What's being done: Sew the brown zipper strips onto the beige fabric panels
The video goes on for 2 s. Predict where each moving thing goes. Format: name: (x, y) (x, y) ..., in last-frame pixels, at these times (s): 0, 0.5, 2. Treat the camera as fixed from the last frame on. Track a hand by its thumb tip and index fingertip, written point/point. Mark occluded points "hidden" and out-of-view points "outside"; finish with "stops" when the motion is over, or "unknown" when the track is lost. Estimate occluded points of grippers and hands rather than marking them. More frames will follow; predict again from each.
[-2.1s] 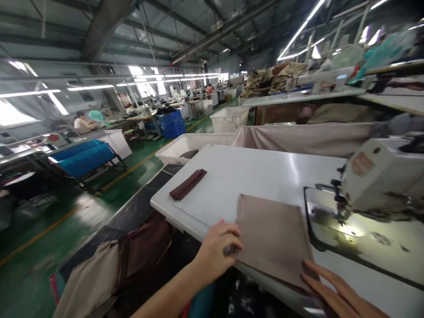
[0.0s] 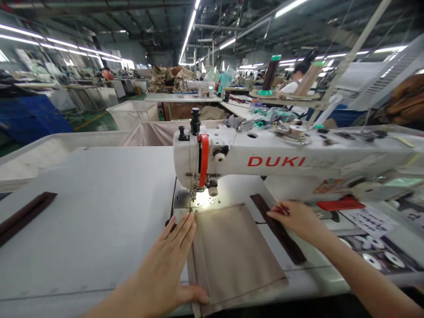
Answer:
beige fabric panel: (235, 254) (232, 252) (231, 232)
brown zipper strip: (278, 228) (262, 251) (202, 246)
small thread snips: (284, 210) (296, 233) (222, 259)
left hand: (209, 304)/(201, 225) (212, 303)/(204, 218) (207, 267)/(204, 223)
right hand: (268, 212)/(275, 216) (246, 232)/(254, 248) (231, 246)/(205, 229)

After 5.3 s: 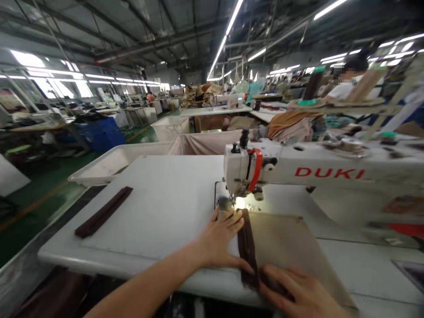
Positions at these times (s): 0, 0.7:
small thread snips: (278, 292) outside
right hand: (290, 299)/(260, 289) (298, 307)/(262, 289)

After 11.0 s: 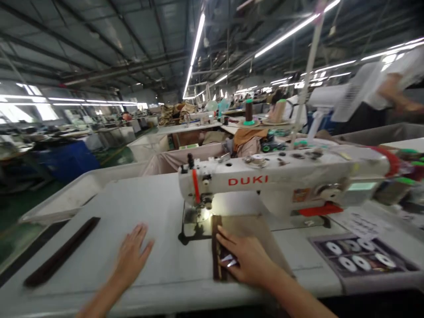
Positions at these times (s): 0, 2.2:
beige fabric panel: (254, 237) (238, 239)
brown zipper strip: (218, 247) (209, 254)
left hand: (146, 244)/(145, 234) (209, 279)/(211, 233)

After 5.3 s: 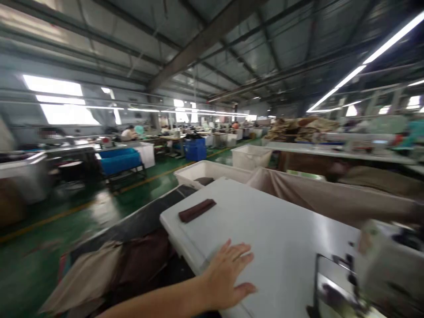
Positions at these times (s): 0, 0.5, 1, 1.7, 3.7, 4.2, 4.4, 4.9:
brown slotted strip: hidden (195, 211) (249, 267) outside hidden hidden hidden outside
left hand: (255, 296)/(251, 258) (194, 225)/(194, 222) (265, 313)/(249, 290) outside/(273, 315) outside outside outside outside

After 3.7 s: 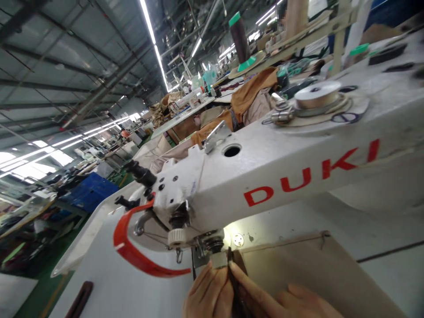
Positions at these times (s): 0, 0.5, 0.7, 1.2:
beige fabric panel: (291, 274) (290, 272) (295, 279) (307, 315)
brown zipper strip: (240, 292) (239, 293) (244, 309) outside
left hand: (227, 295)/(240, 274) (229, 293)/(242, 274) (229, 303)/(241, 273) (232, 312)/(240, 283)

